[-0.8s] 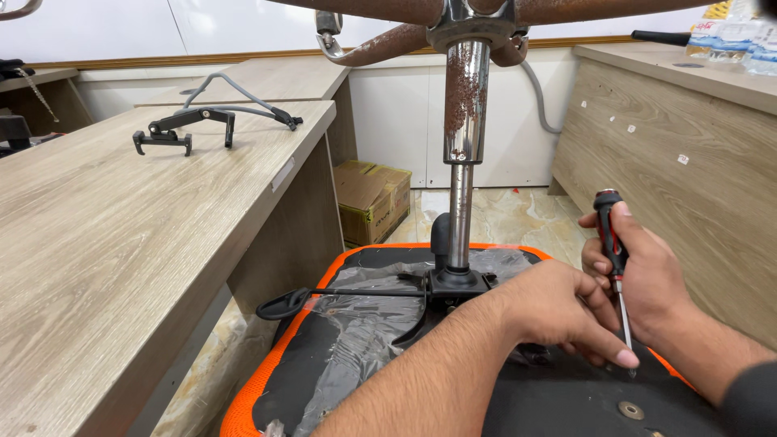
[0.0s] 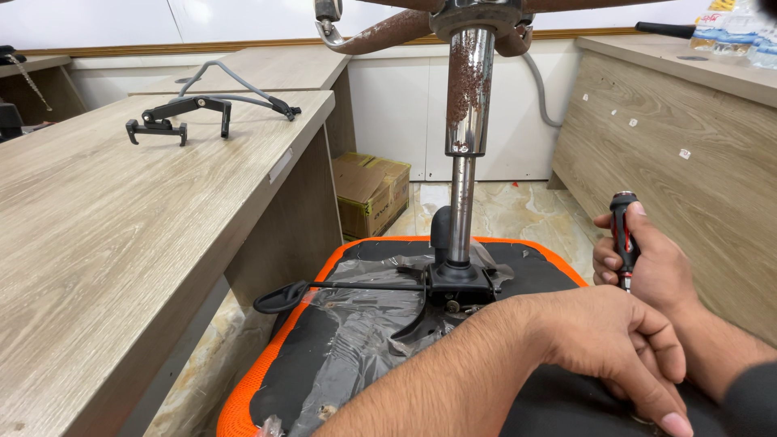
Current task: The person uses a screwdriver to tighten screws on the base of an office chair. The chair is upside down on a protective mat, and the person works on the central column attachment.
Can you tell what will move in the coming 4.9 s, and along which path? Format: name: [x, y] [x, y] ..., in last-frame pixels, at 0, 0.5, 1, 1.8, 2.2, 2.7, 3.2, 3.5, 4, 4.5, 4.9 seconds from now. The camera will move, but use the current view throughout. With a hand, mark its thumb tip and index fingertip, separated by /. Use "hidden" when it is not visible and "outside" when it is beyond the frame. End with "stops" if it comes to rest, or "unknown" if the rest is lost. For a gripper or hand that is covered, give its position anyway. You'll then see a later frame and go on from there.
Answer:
red and black screwdriver: [626, 261] [650, 251] [686, 223] [642, 263] [641, 267] [646, 267] [653, 265] [659, 264] [661, 273] [653, 288] [656, 289]
small metal screw: hidden hidden hidden hidden hidden [664, 429] [664, 426] [664, 427] [655, 418] [641, 398] [626, 371]
left hand: [668, 425]/[666, 386] [671, 429]/[654, 385] [667, 426]/[655, 384] [666, 430]/[651, 392] [667, 433]/[652, 403] [663, 417]/[657, 392] [658, 412]/[653, 393] [656, 415]/[658, 397] [659, 410]/[644, 381] [658, 392]/[641, 363] [640, 363]/[626, 351]
right hand: [637, 205]/[599, 225] [675, 179]/[624, 200] [729, 132]/[658, 158] [665, 175]/[597, 207] [659, 179]/[594, 213] [659, 183]/[608, 210] [637, 191]/[610, 205] [659, 186]/[614, 209] [684, 194]/[639, 217] [666, 229]/[633, 245] [676, 231]/[639, 245]

